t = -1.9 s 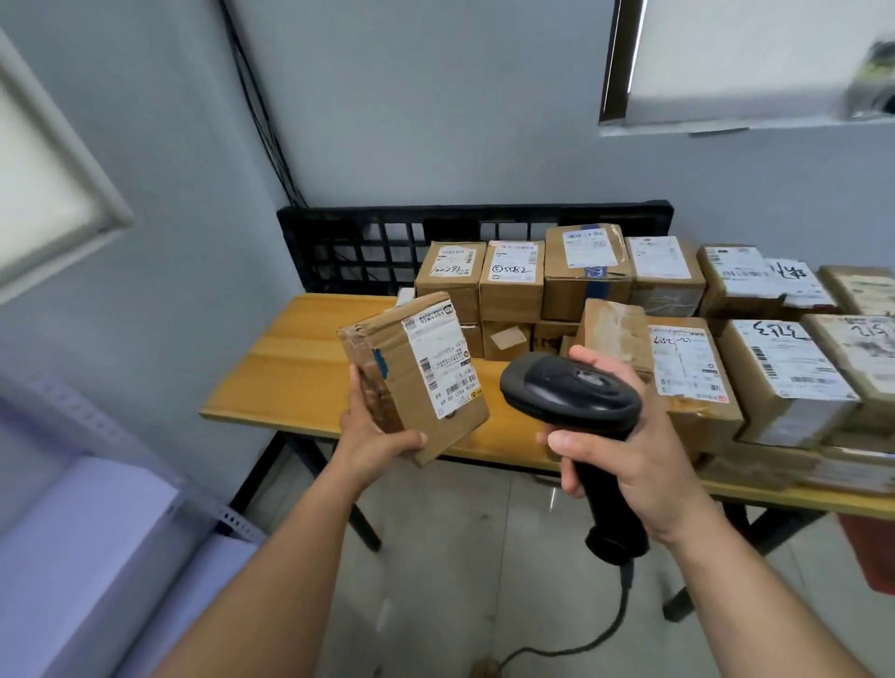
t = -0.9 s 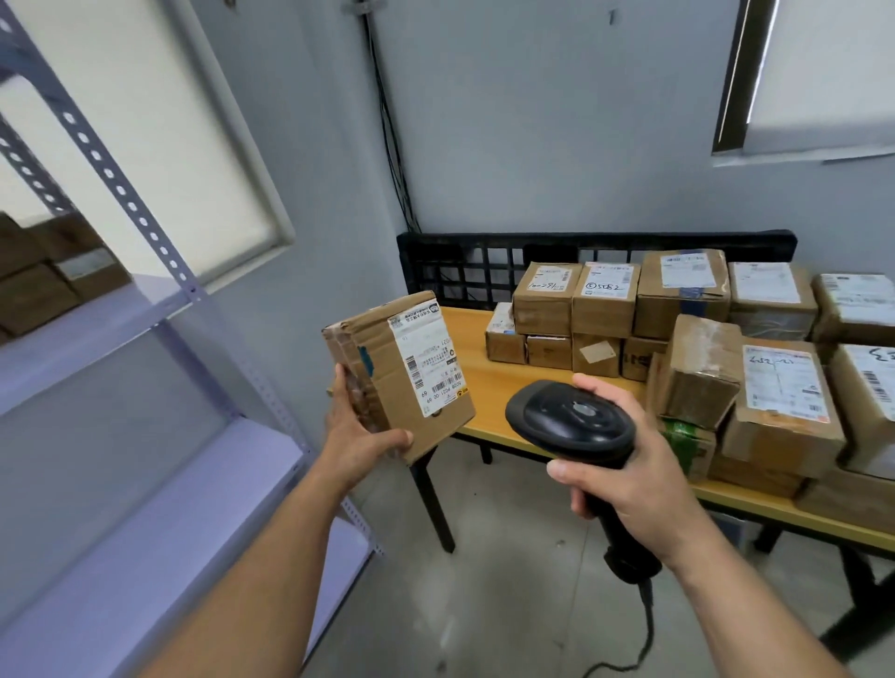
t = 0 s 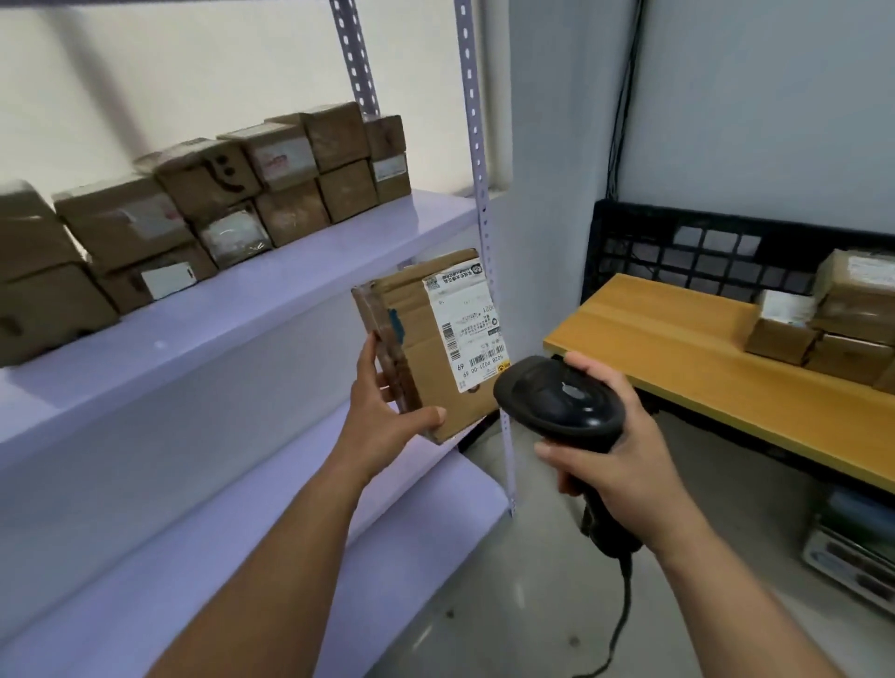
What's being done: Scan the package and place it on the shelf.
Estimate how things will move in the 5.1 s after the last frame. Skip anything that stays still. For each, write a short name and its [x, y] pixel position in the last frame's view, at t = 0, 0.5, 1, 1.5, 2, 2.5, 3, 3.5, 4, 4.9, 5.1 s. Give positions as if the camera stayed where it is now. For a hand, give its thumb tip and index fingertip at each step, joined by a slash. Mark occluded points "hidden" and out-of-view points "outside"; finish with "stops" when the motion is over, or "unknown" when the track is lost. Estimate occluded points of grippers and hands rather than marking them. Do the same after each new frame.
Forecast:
black handheld barcode scanner: [571, 424] [447, 412] [240, 413] [36, 414] [47, 391] [60, 379] [179, 381] [453, 382] [760, 402] outside outside
cardboard box with blue mark and white label: [434, 344] [278, 346] outside outside outside outside outside outside hidden hidden hidden
left hand: [443, 409]/[375, 328] [284, 429]/[179, 363] outside outside outside outside [22, 345]/outside [382, 371]/[350, 338] [638, 371]/[600, 335] outside outside
right hand: [535, 456]/[558, 363] [418, 450]/[419, 350] [218, 452]/[196, 344] [25, 450]/outside [34, 421]/[13, 332] [49, 410]/[25, 324] [164, 410]/[147, 320] [426, 410]/[436, 323] [710, 426]/[754, 334] outside outside

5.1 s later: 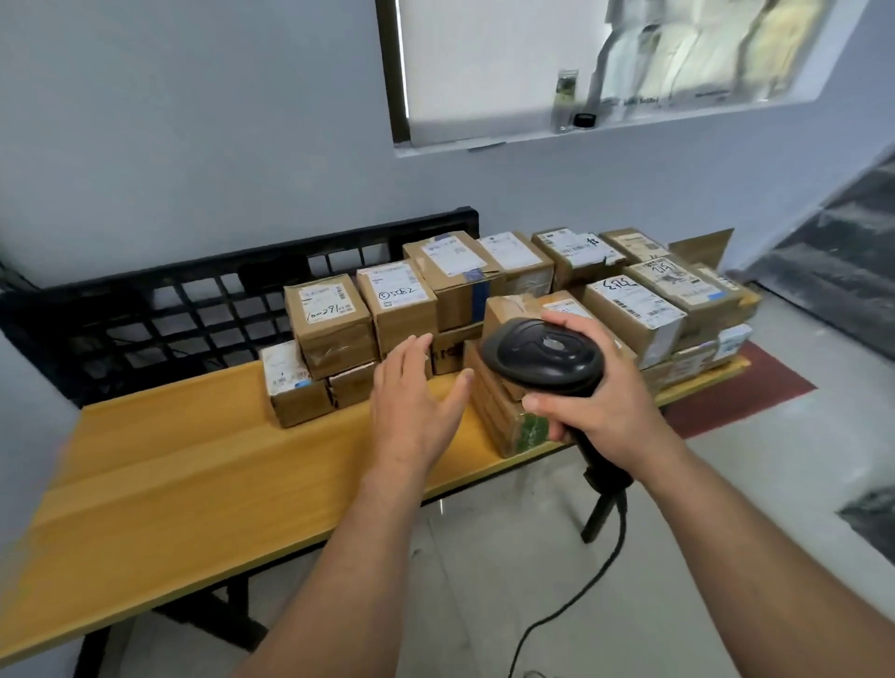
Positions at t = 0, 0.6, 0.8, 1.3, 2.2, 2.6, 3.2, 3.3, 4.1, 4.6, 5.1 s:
black handheld barcode scanner: [557, 377] [650, 320] [667, 324] [690, 333] [698, 351] [716, 356] [703, 374] [698, 377] [713, 540] hidden hidden
small clear-taped cardboard box with white label: [512, 310] [494, 348] [472, 353] [448, 383] [386, 370] [381, 363] [348, 373] [337, 378] [213, 517] outside hidden
left hand: [464, 367]/[426, 329] [564, 323]/[507, 307] [568, 323]/[502, 314] [539, 373]/[461, 368] [495, 399]/[399, 362] [484, 400]/[393, 360] [470, 408]/[356, 378] [459, 415]/[347, 391] [351, 642]/[171, 653] unknown
right hand: [526, 405]/[542, 314] [627, 343]/[633, 273] [643, 348]/[649, 280] [670, 358]/[669, 288] [695, 383]/[648, 301] [729, 389]/[655, 309] [706, 414]/[648, 329] [703, 416]/[642, 329] [723, 632]/[624, 459] unknown

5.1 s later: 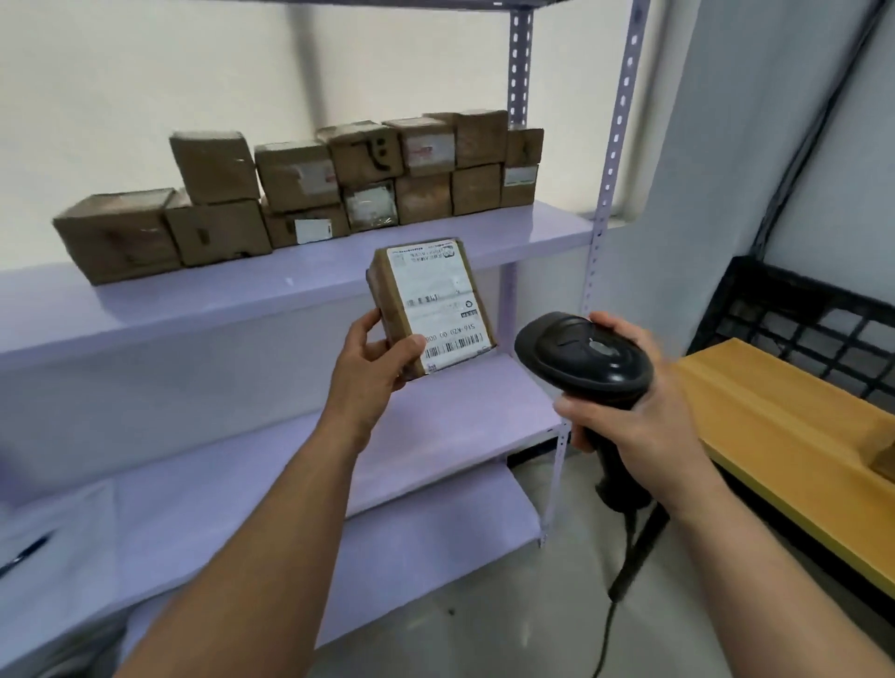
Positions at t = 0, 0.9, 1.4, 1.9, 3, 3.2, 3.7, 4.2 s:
black handheld barcode scanner: [594, 386] [302, 271] [250, 265] [259, 275] [659, 457] [889, 568] hidden hidden
small clear-taped cardboard box with white label: [432, 306] [72, 156] [135, 166] [135, 170] hidden hidden hidden hidden
left hand: [416, 339]/[386, 307] [55, 162]/[42, 171] [81, 125]/[107, 164] [139, 186]/[85, 137] [513, 414]/[480, 358] [647, 454]/[600, 388] outside outside
right hand: [557, 407]/[588, 320] [279, 294]/[289, 221] [233, 289]/[240, 219] [245, 297]/[251, 225] [598, 473]/[664, 381] [797, 576]/outside unknown

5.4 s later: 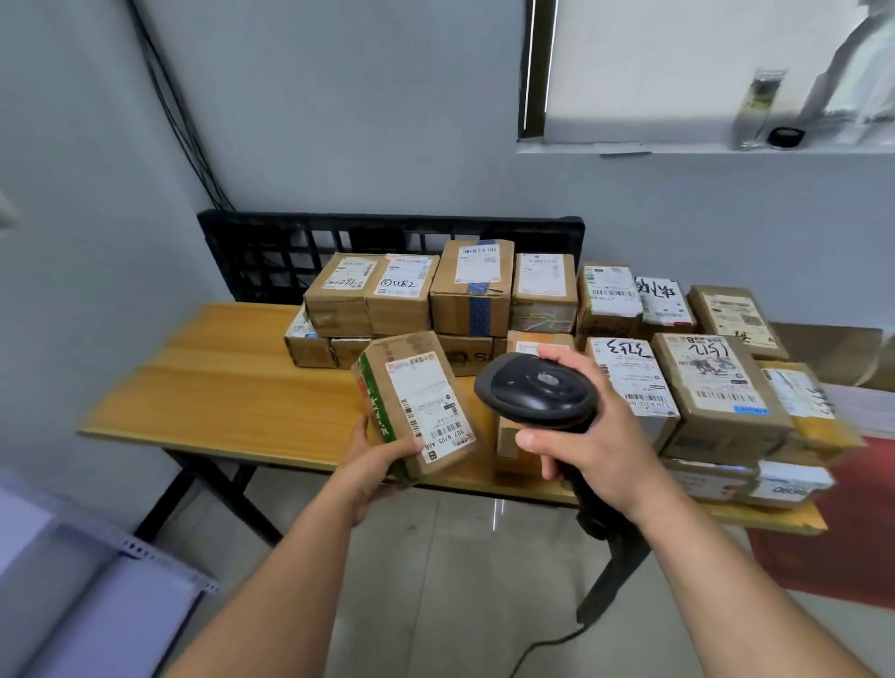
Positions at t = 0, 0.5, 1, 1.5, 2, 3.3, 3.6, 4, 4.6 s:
black handheld barcode scanner: [550, 415] [539, 439] [542, 478] [479, 516] outside hidden hidden hidden hidden
cardboard box with green tape: [415, 405] [322, 356] [274, 389] [188, 475] outside hidden hidden hidden hidden
left hand: [424, 447]/[374, 415] [350, 412]/[278, 365] [316, 439]/[212, 394] [244, 522]/[121, 480] outside unknown
right hand: [516, 440]/[532, 351] [511, 479]/[505, 370] [515, 522]/[502, 411] [448, 565]/[436, 445] outside unknown

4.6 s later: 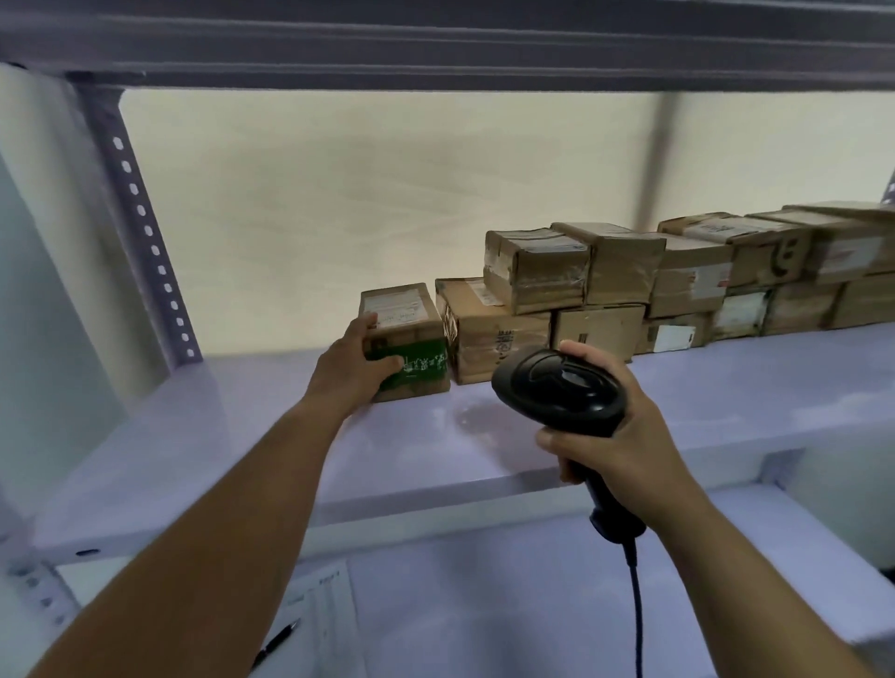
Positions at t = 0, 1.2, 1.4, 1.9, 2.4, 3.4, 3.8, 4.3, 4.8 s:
black handheld barcode scanner: [572, 414] [794, 597] outside hidden hidden hidden hidden hidden hidden
left hand: [400, 357]/[374, 314] [581, 477]/[553, 418] [752, 594]/[715, 518] outside unknown
right hand: [539, 444]/[556, 350] [730, 616]/[784, 501] outside unknown

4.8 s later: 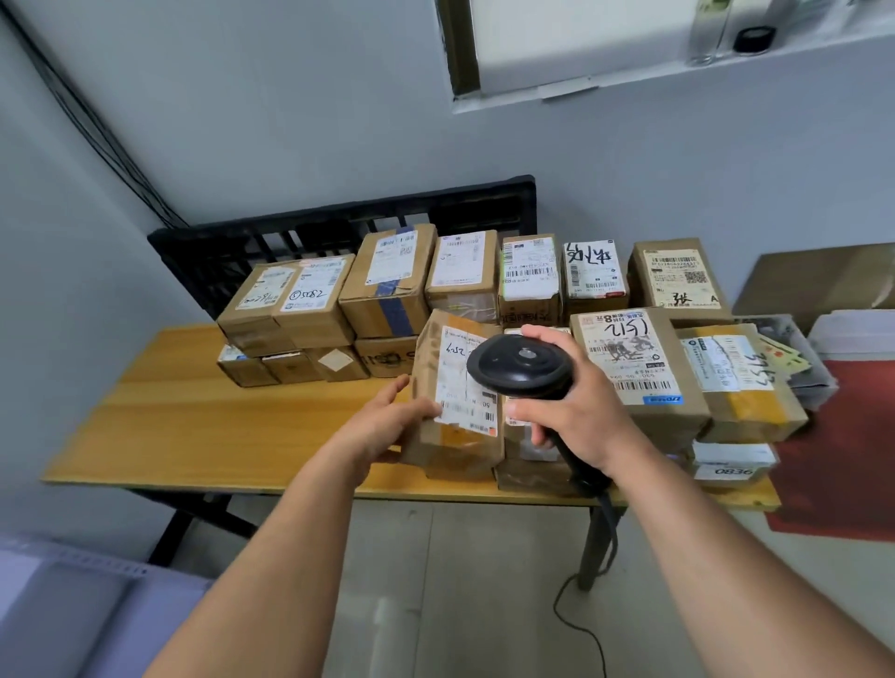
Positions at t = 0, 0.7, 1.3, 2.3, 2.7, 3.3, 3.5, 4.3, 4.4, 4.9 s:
black handheld barcode scanner: [534, 384] [420, 392] [376, 423] [392, 464] [230, 573] outside outside hidden hidden hidden
cardboard box with orange tape and handwritten label: [456, 390] [274, 327] [212, 321] [122, 423] outside outside outside hidden hidden hidden
left hand: [442, 407]/[416, 380] [299, 394]/[219, 336] [240, 386]/[149, 330] [174, 471]/[53, 448] [38, 564]/outside outside outside unknown
right hand: [508, 409]/[516, 334] [382, 429]/[397, 315] [334, 466]/[349, 345] [364, 514]/[342, 408] [188, 662]/[185, 494] outside outside unknown

